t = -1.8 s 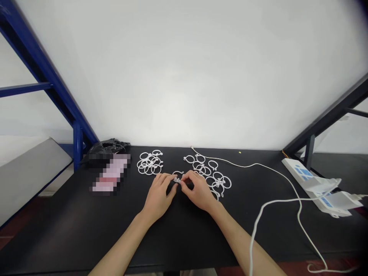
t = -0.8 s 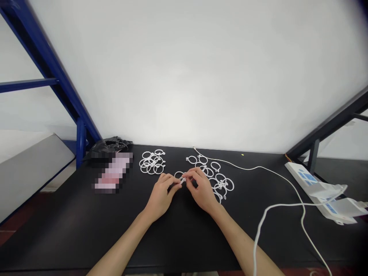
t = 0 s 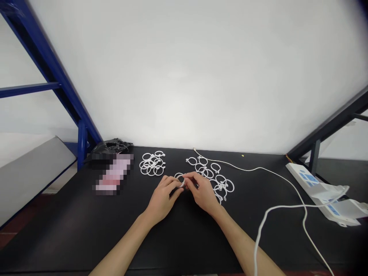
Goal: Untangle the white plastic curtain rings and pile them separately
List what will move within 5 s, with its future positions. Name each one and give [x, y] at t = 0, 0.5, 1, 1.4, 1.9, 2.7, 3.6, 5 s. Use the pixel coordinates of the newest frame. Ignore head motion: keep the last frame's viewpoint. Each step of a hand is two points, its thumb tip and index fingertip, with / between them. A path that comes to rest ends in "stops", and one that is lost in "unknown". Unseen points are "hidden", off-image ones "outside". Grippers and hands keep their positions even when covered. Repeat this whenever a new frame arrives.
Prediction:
white curtain ring: [179, 182] [179, 181] [171, 175] [159, 153] [161, 157] [160, 158] [160, 158] hidden
white curtain ring: [179, 178] [179, 178] [180, 179] [178, 180] [179, 181] [179, 181] [178, 185] [164, 167]
white curtain ring: [192, 161] [192, 161] [192, 161] [192, 161] [192, 161] [192, 161] [192, 161] [185, 177]
left hand: [181, 188]/[183, 188] [179, 187]/[182, 186] [174, 180]/[175, 179] [161, 156]/[161, 158] [159, 159]/[164, 158] [173, 185]/[180, 188] [179, 190]/[181, 190] [162, 171]/[164, 170]
right hand: [186, 179]/[182, 178] [187, 178]/[183, 178] [183, 183]/[181, 177] [183, 184]/[181, 184] [184, 185]/[182, 184] [187, 180]/[183, 170] [186, 181]/[180, 183] [185, 181]/[182, 180]

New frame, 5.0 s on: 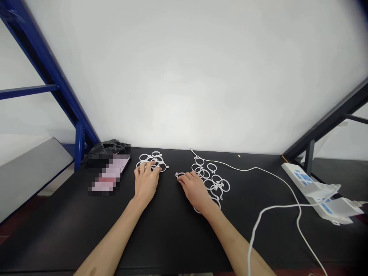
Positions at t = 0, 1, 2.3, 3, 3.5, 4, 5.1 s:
white curtain ring: [181, 177] [176, 176] [162, 173] [141, 168] [140, 165] [141, 169] hidden
left hand: [158, 171]/[161, 170] [176, 183]/[176, 170] [163, 176]/[166, 165] [149, 165]/[145, 161] [142, 164]/[141, 159] [143, 172]/[142, 162] [168, 180]/[170, 170]
right hand: [182, 181]/[178, 180] [179, 180]/[177, 168] [187, 173]/[186, 170] [190, 173]/[189, 173] [191, 173]/[191, 173] [192, 175]/[193, 170] [190, 171]/[188, 173]

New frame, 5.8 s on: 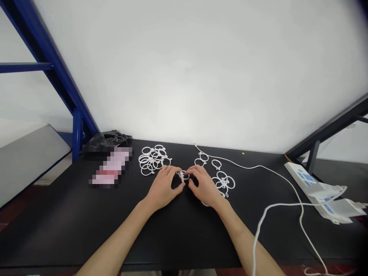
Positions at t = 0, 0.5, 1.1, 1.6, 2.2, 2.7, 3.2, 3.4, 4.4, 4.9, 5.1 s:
white curtain ring: [181, 176] [174, 172] [180, 178] [178, 178] [157, 168] hidden hidden hidden hidden hidden hidden
white curtain ring: [186, 176] [191, 167] [188, 173] [188, 173] [189, 173] [183, 171] [181, 179] [181, 181] [164, 166] [167, 169] hidden
white curtain ring: [199, 162] [199, 162] [199, 162] [199, 162] [199, 162] [199, 162] [199, 162] [199, 162] [199, 166] [197, 168] [187, 170]
left hand: [181, 183]/[182, 173] [175, 177]/[173, 166] [182, 183]/[183, 174] [178, 182]/[182, 173] [157, 173]/[161, 162] [171, 174]/[171, 163] [181, 184]/[184, 171] [180, 187]/[185, 172] [164, 170]/[166, 158] [169, 173]/[171, 162] [178, 180]/[180, 165]
right hand: [190, 178]/[185, 176] [195, 170]/[193, 170] [189, 176]/[184, 176] [187, 176]/[182, 176] [188, 177]/[187, 175] [187, 175]/[185, 176] [184, 177]/[183, 168] [184, 177]/[184, 179] [201, 170]/[201, 169] [198, 171]/[198, 172] [190, 174]/[190, 173]

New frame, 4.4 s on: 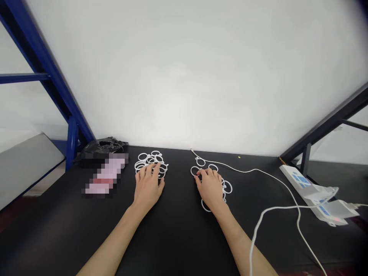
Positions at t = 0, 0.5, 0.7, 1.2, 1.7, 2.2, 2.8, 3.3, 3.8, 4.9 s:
white curtain ring: [195, 171] [193, 173] [183, 175] [177, 187] [177, 187] [175, 180] [162, 153] [165, 157] [164, 154] [164, 154]
white curtain ring: [201, 162] [201, 162] [201, 162] [201, 162] [201, 162] [201, 162] [201, 162] [201, 162] [195, 171] [186, 183]
left hand: [161, 176]/[162, 164] [166, 179]/[168, 167] [175, 186]/[176, 171] [177, 191]/[182, 180] [177, 191]/[181, 182] [177, 187]/[177, 174] [165, 156]/[164, 151] [166, 161]/[172, 155] [184, 188]/[190, 183] [186, 188]/[189, 177]
right hand: [198, 175]/[198, 174] [195, 176]/[195, 177] [187, 180]/[187, 179] [180, 188]/[178, 182] [182, 184]/[181, 189] [187, 177]/[186, 173] [190, 176]/[188, 179] [193, 173]/[192, 170] [196, 176]/[192, 177] [189, 176]/[189, 181]

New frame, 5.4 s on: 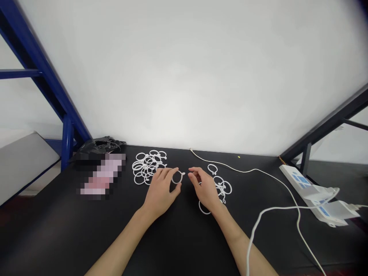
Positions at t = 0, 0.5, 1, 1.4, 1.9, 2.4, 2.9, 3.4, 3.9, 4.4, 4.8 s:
white curtain ring: [177, 177] [165, 160] [165, 160] [165, 160] [165, 160] [165, 160] [165, 160] hidden hidden hidden hidden
white curtain ring: [212, 168] [212, 168] [212, 171] [198, 170] [179, 180] [181, 187] [166, 174] [166, 166] hidden hidden hidden
white curtain ring: hidden hidden [200, 188] [200, 188] [200, 188] [200, 188] [200, 188] [200, 188] [200, 188] [184, 180] [181, 181]
left hand: [178, 181]/[179, 169] [167, 163]/[168, 156] [161, 165]/[167, 160] [181, 188]/[187, 179] [179, 185]/[181, 173] [185, 190]/[184, 181] [168, 173]/[170, 163] [170, 168]/[172, 159] [183, 185]/[189, 178] [184, 187]/[186, 187] [184, 186]/[185, 182]
right hand: [190, 173]/[188, 171] [189, 176]/[187, 177] [204, 170]/[205, 167] [200, 174]/[198, 174] [187, 184]/[178, 183] [186, 180]/[185, 184] [195, 174]/[197, 177] [197, 174]/[198, 175] [203, 171]/[204, 174] [191, 177]/[189, 177] [189, 178]/[188, 180]

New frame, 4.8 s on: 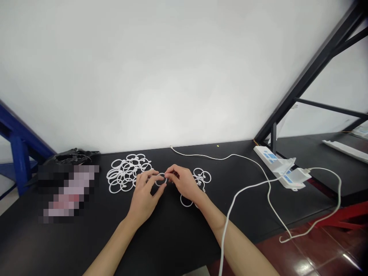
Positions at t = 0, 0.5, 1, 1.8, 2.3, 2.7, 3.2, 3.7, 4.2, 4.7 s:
white curtain ring: [160, 179] [164, 187] [147, 175] [148, 175] hidden hidden hidden hidden hidden hidden
white curtain ring: [186, 199] [186, 199] [186, 199] [186, 199] [186, 200] [168, 197] [158, 194] stops
left hand: [162, 183]/[162, 179] [166, 187]/[164, 181] [148, 178]/[149, 166] [147, 179]/[149, 165] [156, 196]/[163, 189] [156, 202]/[162, 196] [159, 202]/[158, 201] [142, 188]/[148, 182] [148, 181]/[149, 180] [150, 179]/[151, 179]
right hand: [166, 174]/[165, 176] [166, 176]/[165, 181] [169, 170]/[167, 169] [187, 161]/[185, 161] [189, 204]/[186, 198] [171, 203]/[168, 204] [165, 184]/[162, 183] [160, 192]/[157, 187] stops

